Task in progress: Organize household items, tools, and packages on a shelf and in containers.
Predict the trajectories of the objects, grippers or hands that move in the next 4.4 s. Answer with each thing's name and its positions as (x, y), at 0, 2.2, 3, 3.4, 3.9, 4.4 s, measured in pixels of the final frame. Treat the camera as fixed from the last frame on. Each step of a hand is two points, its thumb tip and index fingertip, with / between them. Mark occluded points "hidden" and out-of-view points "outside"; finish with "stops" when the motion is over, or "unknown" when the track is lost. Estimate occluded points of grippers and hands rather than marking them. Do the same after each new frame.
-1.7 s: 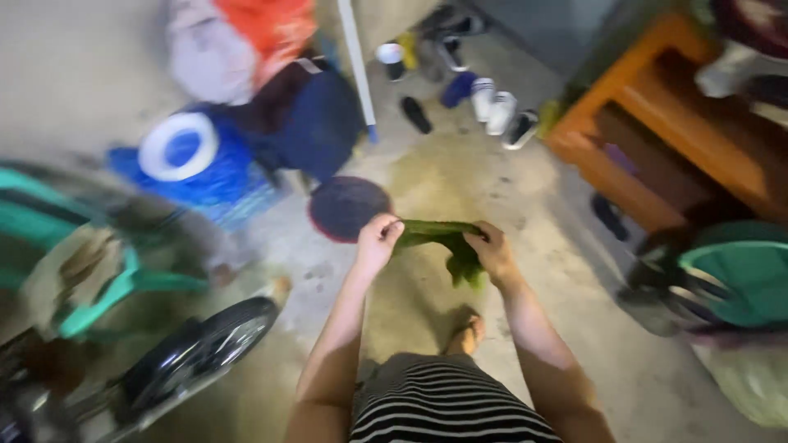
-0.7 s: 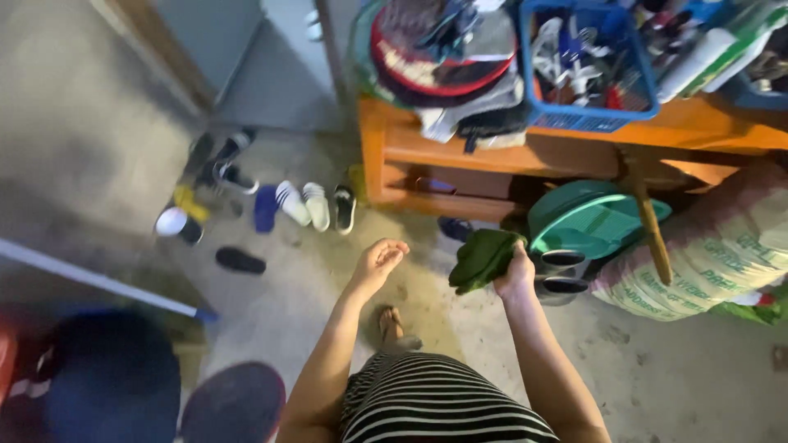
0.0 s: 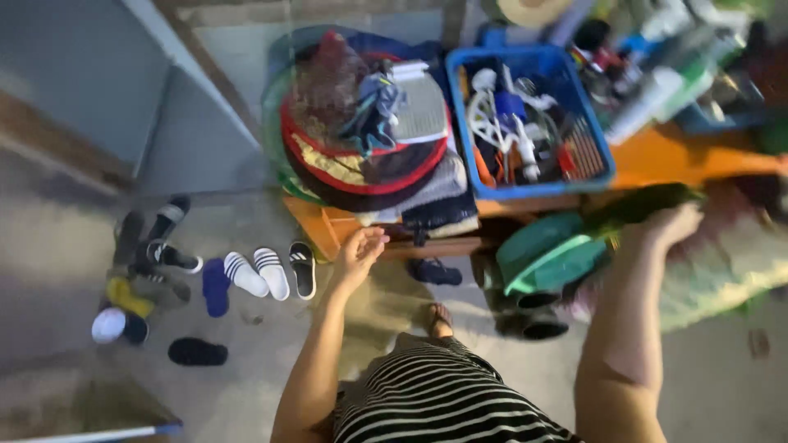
green cloth: (640, 206) hidden (621, 133) stops
blue and teal cloth bundle: (373, 108) (379, 103) (341, 115) (338, 119) (370, 109) (353, 116)
gray ribbed plastic tray: (419, 106) (419, 106) (419, 106) (416, 110) (449, 64) (566, 83)
left hand: (382, 245)/(382, 234) (385, 121)/(375, 110) (328, 112)/(326, 104) (306, 118)/(306, 120) (370, 120)/(359, 113) (363, 95)/(352, 99)

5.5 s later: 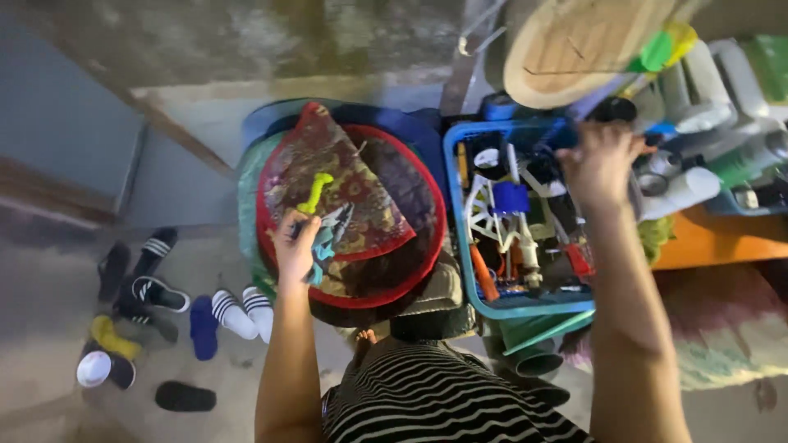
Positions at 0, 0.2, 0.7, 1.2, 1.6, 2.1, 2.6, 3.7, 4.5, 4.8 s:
blue and teal cloth bundle: (324, 240) (285, 245) (266, 247) (281, 236) (274, 240) (263, 252) (269, 249) (258, 221) (240, 239) (243, 246)
lime green plastic handle: (315, 192) (315, 192) (314, 194) (469, 166) (570, 202) stops
stack of round fabric mats: (347, 212) (347, 212) (347, 212) (347, 212) (347, 212) (347, 212) (347, 212) (329, 210) (317, 210) (314, 220)
left hand: (318, 219)/(311, 225) (278, 230)/(270, 237) (266, 241)/(261, 230) (274, 229)/(272, 221) (272, 226)/(268, 214) (253, 258)/(239, 243) (276, 254)/(265, 248) (264, 237)/(231, 215) (252, 248)/(245, 238) (254, 259)/(240, 247)
right hand: (557, 155)/(572, 128) (446, 180)/(448, 183) (320, 203)/(298, 189) (461, 180)/(455, 172) (443, 194)/(454, 190) (367, 203)/(382, 186) (419, 203)/(436, 182) (405, 215)/(413, 219) (367, 267)/(402, 256) (348, 279)/(371, 252)

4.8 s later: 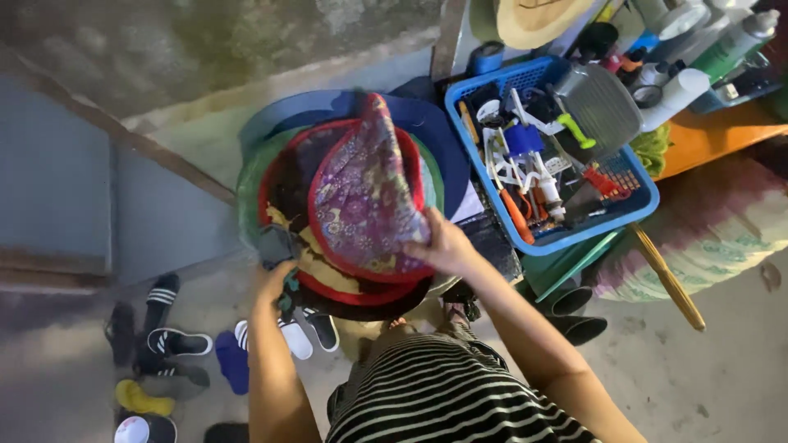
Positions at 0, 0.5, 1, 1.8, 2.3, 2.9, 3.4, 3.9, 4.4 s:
blue and teal cloth bundle: (278, 252) (280, 250) (299, 251) (331, 210) (333, 226) (325, 225) (331, 214) (324, 316) outside
stack of round fabric mats: (345, 207) (344, 201) (351, 174) (357, 168) (363, 176) (367, 176) (370, 181) (326, 254) outside
left hand: (294, 262)/(274, 256) (299, 260)/(277, 246) (313, 261)/(296, 249) (360, 221)/(323, 205) (348, 221)/(309, 202) (328, 212)/(291, 182) (326, 207)/(311, 185) (306, 300)/(281, 274) outside
right hand: (406, 247)/(417, 217) (402, 190)/(399, 145) (402, 123)/(395, 94) (402, 136)/(419, 102) (405, 145)/(420, 119) (409, 152)/(421, 125) (400, 159)/(411, 138) (377, 244)/(381, 216) outside

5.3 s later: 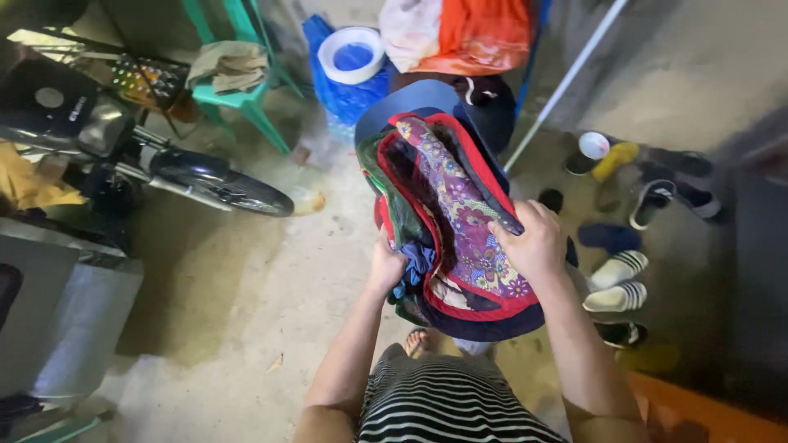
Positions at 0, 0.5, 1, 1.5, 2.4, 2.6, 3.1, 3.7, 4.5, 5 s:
blue and teal cloth bundle: (412, 265) (417, 130) (438, 29) (429, 74) outside outside hidden hidden hidden hidden
stack of round fabric mats: (449, 215) (444, 60) outside outside outside outside hidden hidden hidden hidden
left hand: (408, 251)/(405, 216) (407, 136)/(403, 113) (433, 39)/(425, 28) (428, 71)/(418, 70) outside (560, 111)/(556, 117) (698, 371)/(699, 364) outside outside outside
right hand: (492, 227)/(508, 207) (478, 52)/(485, 21) outside outside (546, 153)/(545, 146) (583, 179)/(580, 175) (681, 386)/(672, 404) outside outside outside

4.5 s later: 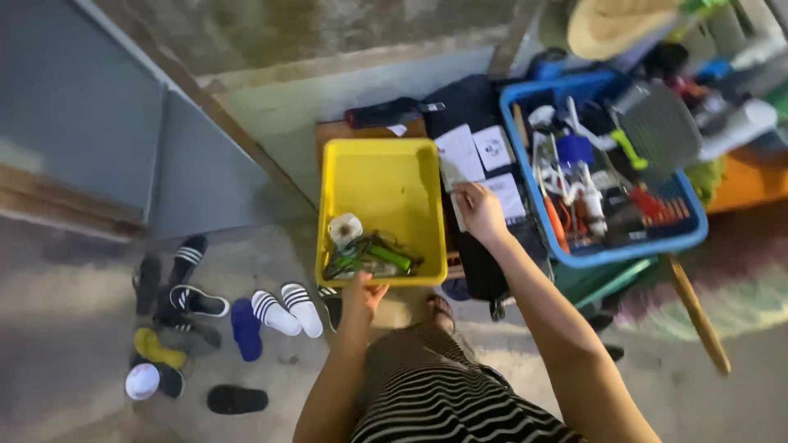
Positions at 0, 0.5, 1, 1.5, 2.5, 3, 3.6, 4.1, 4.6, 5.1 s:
yellow tray with small items: (382, 212) (375, 214) (376, 209) (376, 202) (373, 197) (362, 203) (330, 202) (350, 202) (348, 217) (312, 207)
black rubber glove: (384, 113) (381, 111) (416, 106) (577, 84) (598, 184) stops
metal fish scaler: (425, 108) (423, 111) (422, 114) (546, 116) (518, 117) (357, 187) (316, 195) stops
left hand: (362, 273)/(368, 276) (361, 285)/(364, 288) (352, 282)/(352, 279) (338, 270)/(335, 272) (349, 277)/(344, 275) (337, 280)/(334, 281) (310, 285)/(309, 280) (332, 280)/(330, 263) (358, 303)/(344, 285) (311, 296)/(308, 296)
right hand: (457, 196)/(456, 186) (412, 116)/(403, 91) (439, 113)/(436, 124) (567, 134)/(573, 128) (516, 145)/(522, 128) (386, 208)/(372, 201) (476, 213)/(469, 205) (622, 217)/(629, 204) (585, 161)/(588, 151) (426, 167)/(428, 165)

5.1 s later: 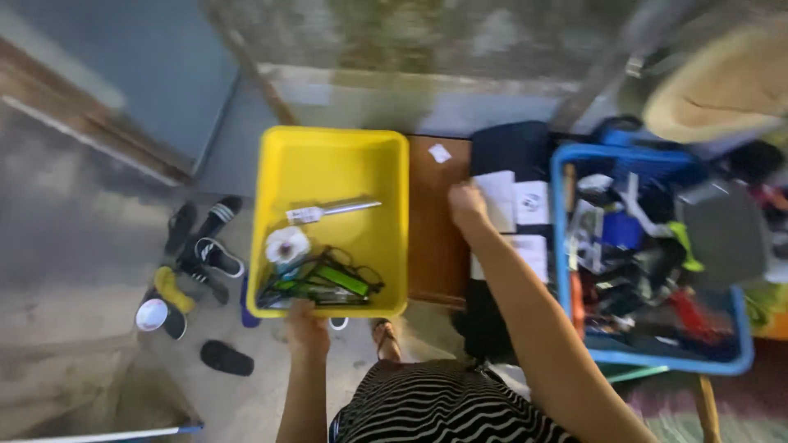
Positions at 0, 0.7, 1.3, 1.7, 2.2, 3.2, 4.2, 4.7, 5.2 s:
green cloth: (763, 305) hidden hidden hidden hidden hidden hidden (759, 289) outside
yellow tray with small items: (330, 221) (327, 199) (319, 214) (267, 223) (240, 241) (302, 218) (429, 224) (375, 228) (330, 231)
left hand: (308, 302)/(305, 302) (291, 267)/(291, 264) (286, 282)/(283, 286) (249, 302)/(245, 302) (229, 324)/(224, 330) (267, 290)/(263, 287) (373, 294)/(372, 287) (345, 320)/(343, 309) (304, 316)/(302, 305)
right hand: (458, 203)/(460, 202) (360, 183)/(357, 176) (356, 187)/(354, 186) (302, 233)/(299, 233) (310, 261)/(313, 256) (341, 237)/(322, 229) (780, 294)/outside (750, 289)/(744, 289) outside

